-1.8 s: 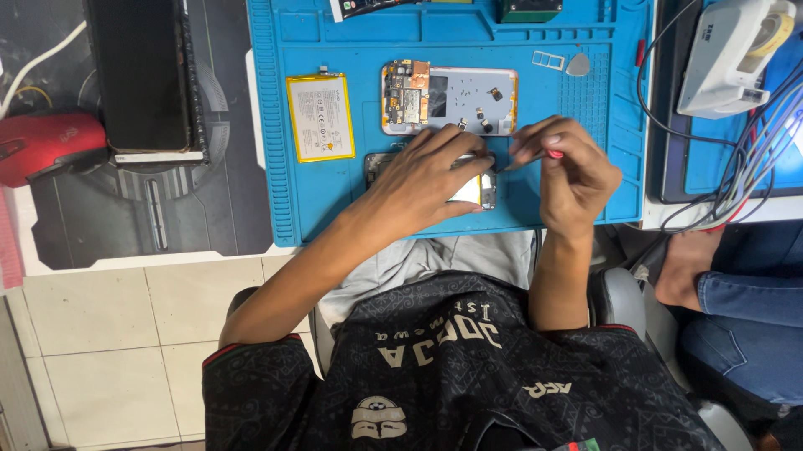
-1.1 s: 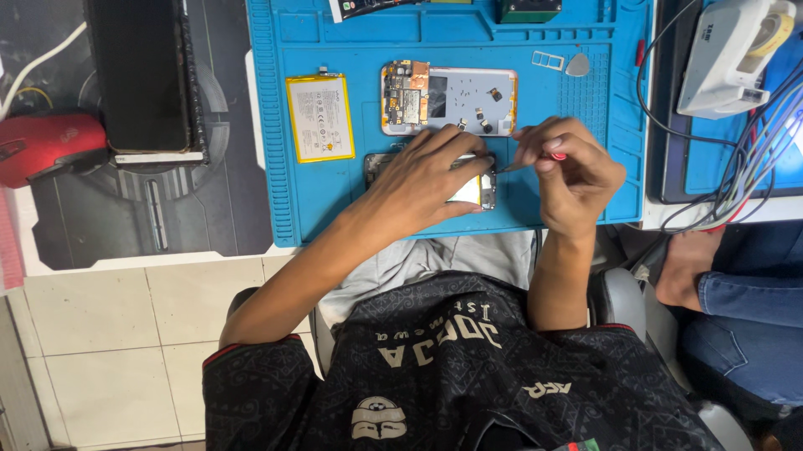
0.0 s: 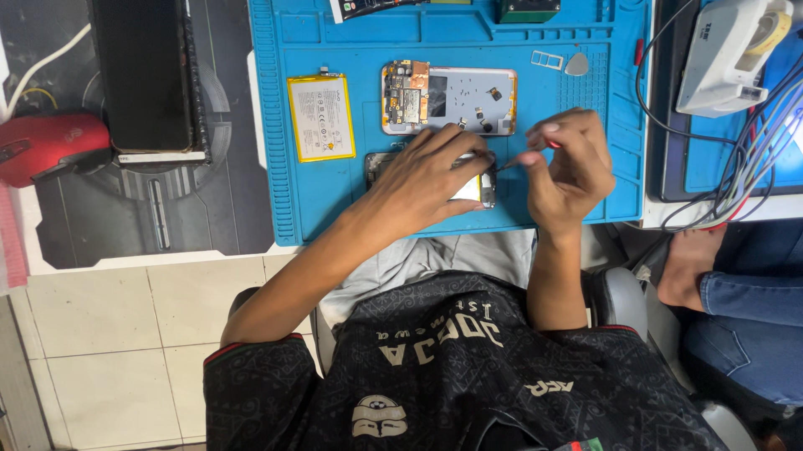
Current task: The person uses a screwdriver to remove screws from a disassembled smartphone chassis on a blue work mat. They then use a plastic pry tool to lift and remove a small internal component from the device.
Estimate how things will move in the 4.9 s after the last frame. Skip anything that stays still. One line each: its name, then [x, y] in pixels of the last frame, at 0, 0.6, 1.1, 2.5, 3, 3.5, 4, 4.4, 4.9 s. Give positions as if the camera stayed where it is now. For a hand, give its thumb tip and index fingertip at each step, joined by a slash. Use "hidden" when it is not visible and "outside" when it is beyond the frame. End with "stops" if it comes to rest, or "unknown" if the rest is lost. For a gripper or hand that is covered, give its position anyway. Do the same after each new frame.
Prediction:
precision screwdriver with red cap: [528, 155] [548, 157] [534, 154] [526, 187] [524, 180] [524, 182] [526, 175] stops
left hand: [475, 214]/[486, 165] [485, 196]/[488, 175] [459, 158]/[467, 146] [453, 105]/[468, 91] [475, 196]/[487, 153] [475, 201]/[483, 162] [474, 202]/[490, 155] stops
right hand: [518, 149]/[544, 122] [555, 153]/[591, 123] [533, 141]/[559, 117] [518, 180]/[519, 172] [526, 177]/[523, 171] [528, 185]/[523, 177] [534, 193]/[534, 169] [537, 180]/[537, 162] [515, 183]/[531, 157]

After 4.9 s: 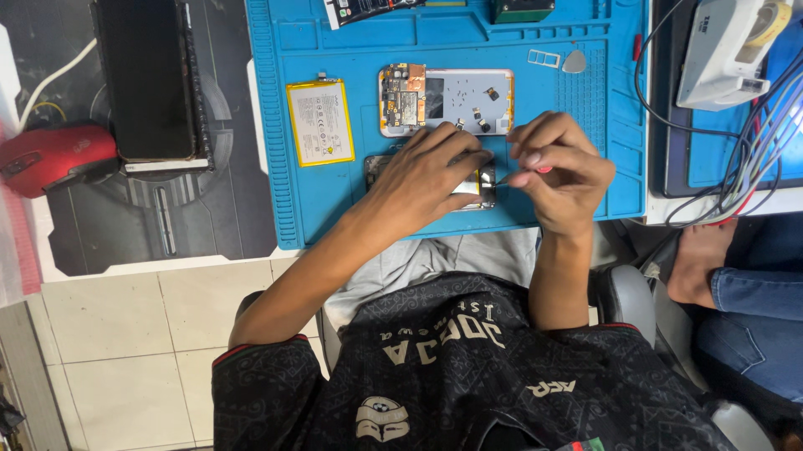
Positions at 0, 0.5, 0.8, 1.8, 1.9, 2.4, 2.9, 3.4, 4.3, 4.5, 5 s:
left hand: [474, 202]/[484, 159] [472, 201]/[480, 162] [473, 201]/[486, 156] [472, 201]/[485, 156] [477, 199]/[486, 157] [480, 204]/[488, 167] [479, 204]/[484, 171] [482, 207]/[486, 178] [475, 179]/[473, 168] [472, 178]/[472, 165] [473, 175]/[467, 163]
right hand: [508, 183]/[523, 157] [511, 159]/[513, 148] [515, 164]/[524, 141] [517, 175]/[531, 143] [525, 153]/[535, 132] [532, 154]/[532, 131] [516, 164]/[534, 138] [522, 160]/[542, 135] [520, 161]/[526, 142] [521, 164]/[527, 145] [510, 171]/[520, 154]

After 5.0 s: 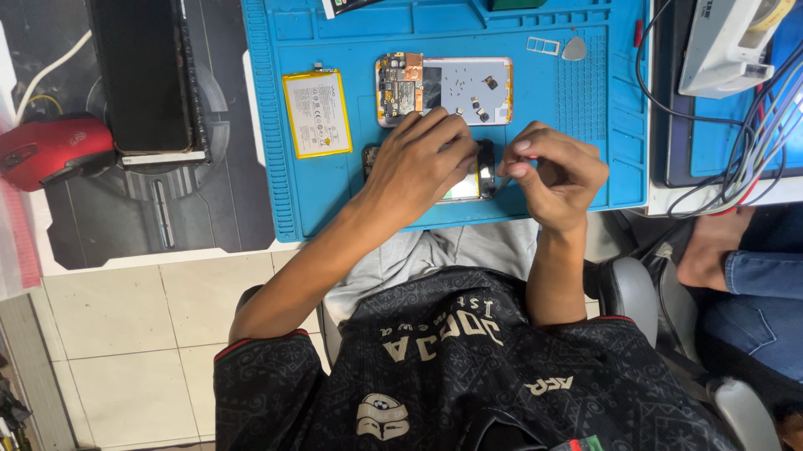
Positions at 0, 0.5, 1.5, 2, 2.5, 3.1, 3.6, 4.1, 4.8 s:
precision screwdriver with red cap: [514, 172] [507, 206] [506, 209] [500, 192] [504, 198] [503, 212] [505, 205] [516, 195] [517, 195]
left hand: [470, 166]/[464, 155] [443, 133]/[443, 123] [445, 148]/[451, 119] [476, 201]/[483, 174] [469, 193]/[472, 177] [475, 203]/[478, 183] [471, 204]/[480, 182] [480, 204]/[483, 180] [478, 205]/[484, 181]
right hand: [508, 162]/[518, 145] [494, 198]/[515, 190] [505, 206]/[495, 208] [507, 178]/[505, 174] [507, 188]/[511, 187] [499, 219]/[503, 206] [498, 216]/[506, 194] [510, 183]/[525, 169] [516, 209]/[535, 181]

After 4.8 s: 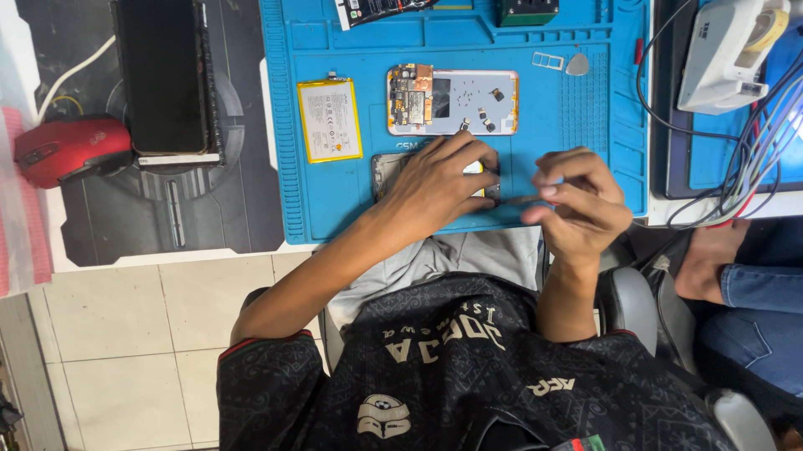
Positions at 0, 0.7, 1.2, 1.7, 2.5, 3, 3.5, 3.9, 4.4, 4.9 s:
precision screwdriver with red cap: [526, 199] [527, 189] [528, 191] [527, 190] [526, 189] [532, 184] [531, 185] [550, 184] stops
left hand: [486, 210]/[491, 187] [487, 210]/[490, 185] [485, 202]/[489, 186] [485, 200]/[488, 186] [484, 202]/[489, 184] [486, 207]/[490, 188] [490, 218]/[492, 197] stops
right hand: [525, 213]/[543, 186] [530, 190]/[548, 163] [535, 174]/[550, 160] [548, 177]/[548, 162] [530, 185]/[550, 160] [551, 166]/[558, 146] [536, 178]/[555, 153] [560, 179]/[586, 155] [563, 178]/[596, 153] [565, 180]/[599, 154]

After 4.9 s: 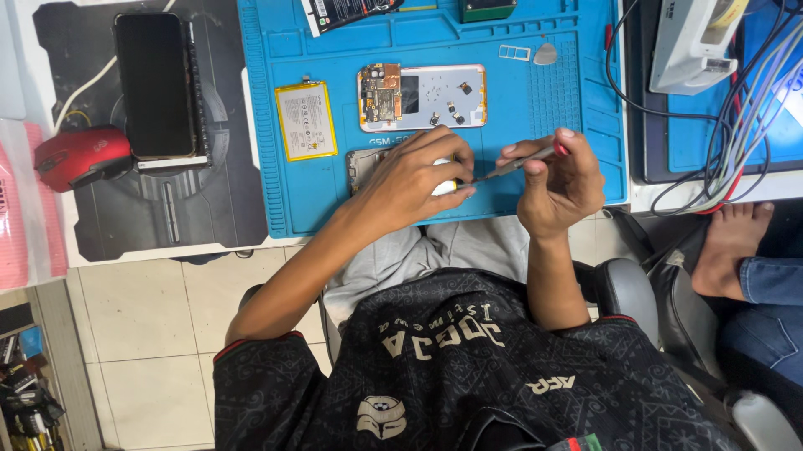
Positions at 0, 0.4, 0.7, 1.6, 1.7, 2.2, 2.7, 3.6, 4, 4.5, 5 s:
precision screwdriver with red cap: [519, 164] [503, 166] [482, 169] [474, 185] [476, 188] [481, 182] [478, 193] [468, 196] [473, 192] [475, 196] [474, 199]
left hand: [469, 196]/[461, 185] [429, 118]/[422, 119] [432, 88]/[423, 88] [432, 83]/[447, 68] [460, 90]/[482, 65] outside/[584, 425] outside [446, 327]/[437, 277] [199, 77]/[74, 13] [191, 93]/[59, 24] [428, 214]/[432, 145]
right hand: [531, 159]/[560, 129] [514, 158]/[533, 127] [486, 159]/[498, 135] [459, 179]/[476, 163] [461, 185]/[476, 170] [483, 170]/[486, 156] [468, 185]/[483, 171] [472, 192]/[465, 175] [470, 186]/[473, 170] [477, 185]/[475, 174] [477, 191]/[469, 181]

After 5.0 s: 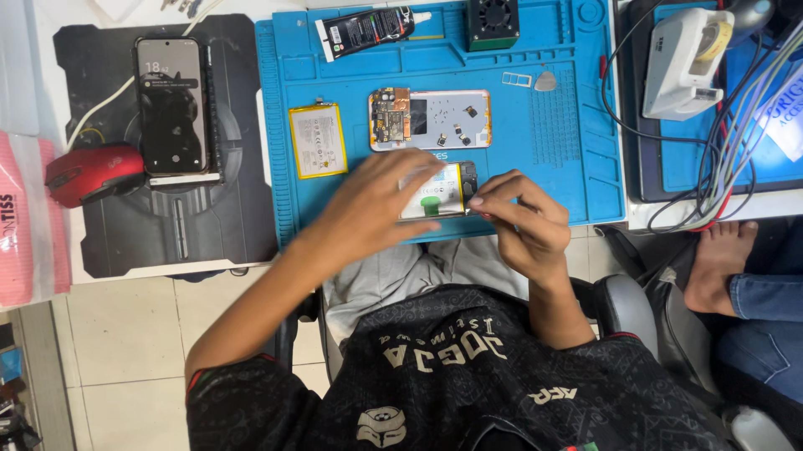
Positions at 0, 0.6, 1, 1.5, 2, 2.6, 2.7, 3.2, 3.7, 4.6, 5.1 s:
precision screwdriver with red cap: [481, 213] [481, 211] [481, 211] [479, 198] [486, 201] [485, 196] [482, 196] [480, 196] [488, 201] [492, 191] [497, 194]
left hand: [435, 228]/[439, 162] [447, 226]/[463, 166] [445, 221]/[459, 164] [444, 224]/[466, 165] [445, 222]/[459, 171] [447, 222]/[464, 185] [447, 221]/[468, 184] [449, 221]/[469, 181] [449, 222]/[467, 183] [449, 223]/[467, 184] [467, 229]/[463, 211]
right hand: [482, 206]/[477, 195] [480, 206]/[473, 195] [490, 207]/[478, 198] [479, 195]/[475, 185] [474, 214]/[487, 188] [478, 189]/[482, 176] [479, 194]/[476, 185] [470, 211]/[477, 180] [475, 198]/[491, 180] [498, 179]/[499, 158] [496, 192]/[507, 169]

